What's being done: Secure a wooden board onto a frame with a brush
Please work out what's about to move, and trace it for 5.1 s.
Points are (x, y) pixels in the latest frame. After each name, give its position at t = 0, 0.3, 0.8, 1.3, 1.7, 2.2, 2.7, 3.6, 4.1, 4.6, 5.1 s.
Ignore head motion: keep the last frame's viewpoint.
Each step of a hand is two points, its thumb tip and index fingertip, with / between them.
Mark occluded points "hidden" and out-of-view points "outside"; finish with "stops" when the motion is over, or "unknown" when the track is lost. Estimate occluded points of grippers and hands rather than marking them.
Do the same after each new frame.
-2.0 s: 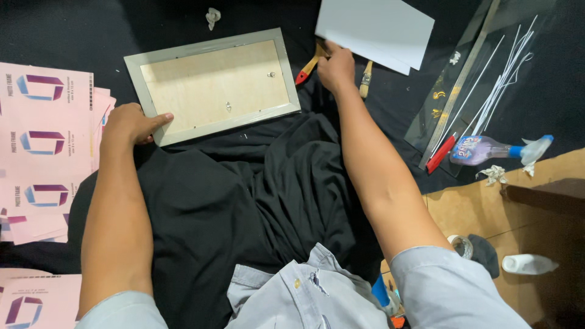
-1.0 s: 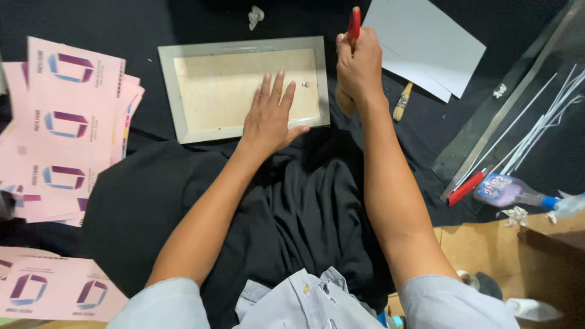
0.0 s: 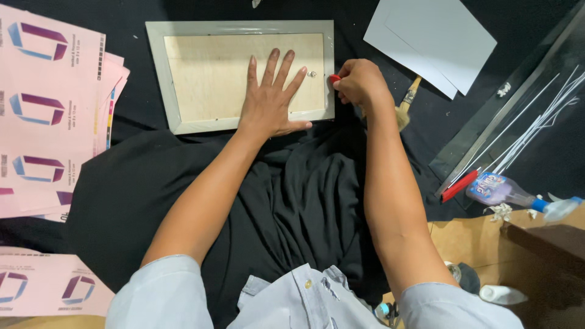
wide paintbrush with red-tipped wooden handle: (368, 101) (362, 104) (366, 102) (361, 106) (349, 117) (345, 120) (342, 115) (351, 106) (348, 45) (338, 21) (338, 23)
left hand: (311, 126)/(306, 68) (309, 129)/(307, 68) (309, 127)/(306, 68) (307, 129)/(306, 68) (286, 125)/(278, 78) (288, 150)/(278, 101) (290, 154)/(278, 101) (287, 122)/(270, 87) (302, 111)/(286, 62) (302, 115)/(284, 62) (311, 105)/(286, 49)
right hand: (339, 85)/(338, 86) (333, 85)/(334, 86) (333, 85)/(332, 82) (329, 78)/(332, 82) (310, 105)/(314, 102) (306, 117)/(306, 116) (300, 113)/(303, 112) (323, 93)/(314, 93) (311, 39)/(301, 35) (295, 22)/(283, 24) (297, 25)/(287, 24)

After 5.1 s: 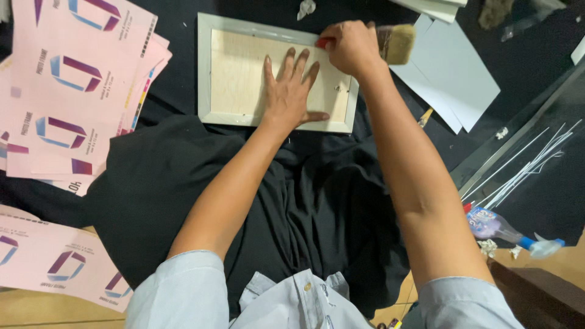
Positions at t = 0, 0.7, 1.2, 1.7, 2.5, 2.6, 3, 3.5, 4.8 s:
wide paintbrush with red-tipped wooden handle: (368, 43) (362, 68) (322, 41) (309, 29) (301, 72) (303, 83) (270, 42) (248, 29) (303, 119)
left hand: (332, 113)/(318, 58) (331, 109)/(314, 57) (236, 82)/(202, 52) (237, 68)/(193, 49) (225, 54)/(196, 54) (220, 55)/(193, 55) (227, 86)/(196, 73) (225, 87)/(200, 71) (248, 94)/(212, 26)
right hand: (331, 37)/(321, 36) (327, 56)/(320, 43) (284, 32)/(271, 27) (272, 31)/(260, 28) (277, 54)/(271, 42) (282, 67)/(279, 56) (244, 66)/(219, 68) (226, 66)/(211, 72) (269, 116)/(256, 111)

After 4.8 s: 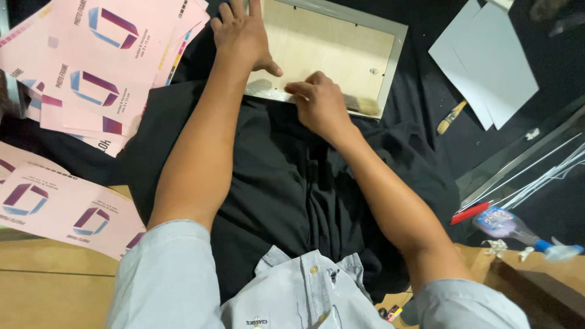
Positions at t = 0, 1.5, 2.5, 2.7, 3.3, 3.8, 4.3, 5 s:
wide paintbrush with red-tipped wooden handle: (335, 101) (399, 54) (294, 84) (300, 67) (348, 39) (404, 49) (400, 89) (428, 71)
left hand: (280, 69)/outside (285, 76)/outside (262, 115)/(226, 32) (258, 116)/(224, 31) (263, 119)/(226, 34) stops
right hand: (301, 95)/(288, 87) (387, 30)/(385, 40) (306, 73)/(301, 70) (309, 68)/(304, 60) (339, 46)/(338, 38) (401, 54)/(394, 53) (416, 78)/(406, 84) (435, 64)/(429, 71)

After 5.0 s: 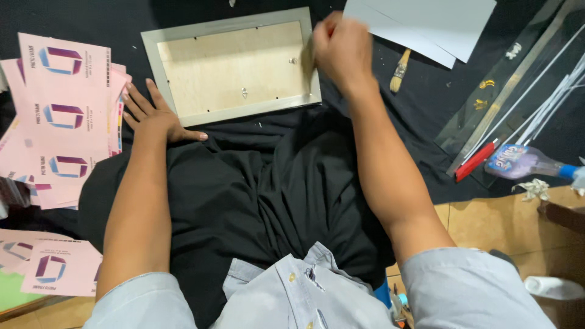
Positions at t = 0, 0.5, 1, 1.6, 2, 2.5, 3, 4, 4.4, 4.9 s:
wide paintbrush with red-tipped wooden handle: (320, 44) (298, 30) (239, 76) (173, 92) (156, 86) (183, 66) (178, 58) (183, 98) (224, 87) (305, 83)
left hand: (208, 140)/(146, 83) (214, 127)/(147, 83) (259, 102)/(231, 63) (186, 89)/(182, 75) (166, 83)/(162, 82) (191, 63)/(175, 45) (186, 60)/(180, 41) (193, 101)/(195, 103) (237, 87)/(225, 83) (313, 82)/(319, 73)
right hand: (321, 34)/(322, 43) (293, 24)/(296, 37) (234, 81)/(238, 76) (269, 74)/(269, 54) (271, 82)/(274, 65) (267, 83)/(274, 63) (265, 85)/(276, 68) (281, 67)/(283, 50) (304, 32)/(307, 20) (335, 31)/(342, 25)

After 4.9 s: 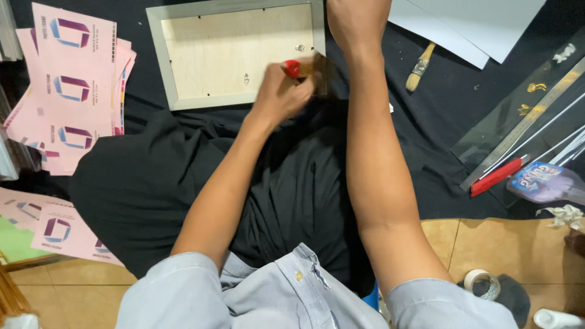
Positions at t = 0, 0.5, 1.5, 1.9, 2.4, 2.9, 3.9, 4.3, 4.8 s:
wide paintbrush with red-tipped wooden handle: (307, 71) (279, 6) (214, 46) (136, 80) (171, 49) (136, 37) (305, 92) (156, 67) (282, 43)
left hand: (315, 71)/(323, 62) (288, 17)/outside (223, 50)/(226, 54) (150, 79)/(150, 84) (168, 45)/(168, 39) (141, 32)/(133, 23) (299, 100)/(309, 81) (168, 68)/(169, 84) (286, 43)/(289, 32)
right hand: (347, 13)/(356, 7) (398, 56)/(409, 59) outside outside outside outside/(309, 0) outside outside outside

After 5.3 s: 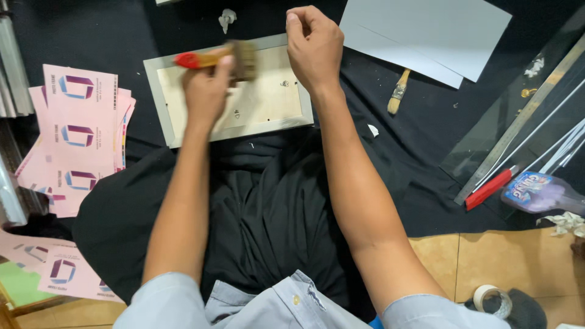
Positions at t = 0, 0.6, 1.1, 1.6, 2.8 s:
wide paintbrush with red-tipped wooden handle: (220, 60) (170, 94) (209, 118) (180, 109) (164, 82)
left hand: (224, 59)/(224, 54) (170, 102)/(169, 93) (216, 120)/(214, 122) (190, 107)/(191, 101) (168, 79)/(175, 84)
right hand: (294, 16)/(285, 22) (266, 46)/(266, 49) (270, 78)/(278, 63) (279, 56)/(282, 45) (288, 44)/(287, 37)

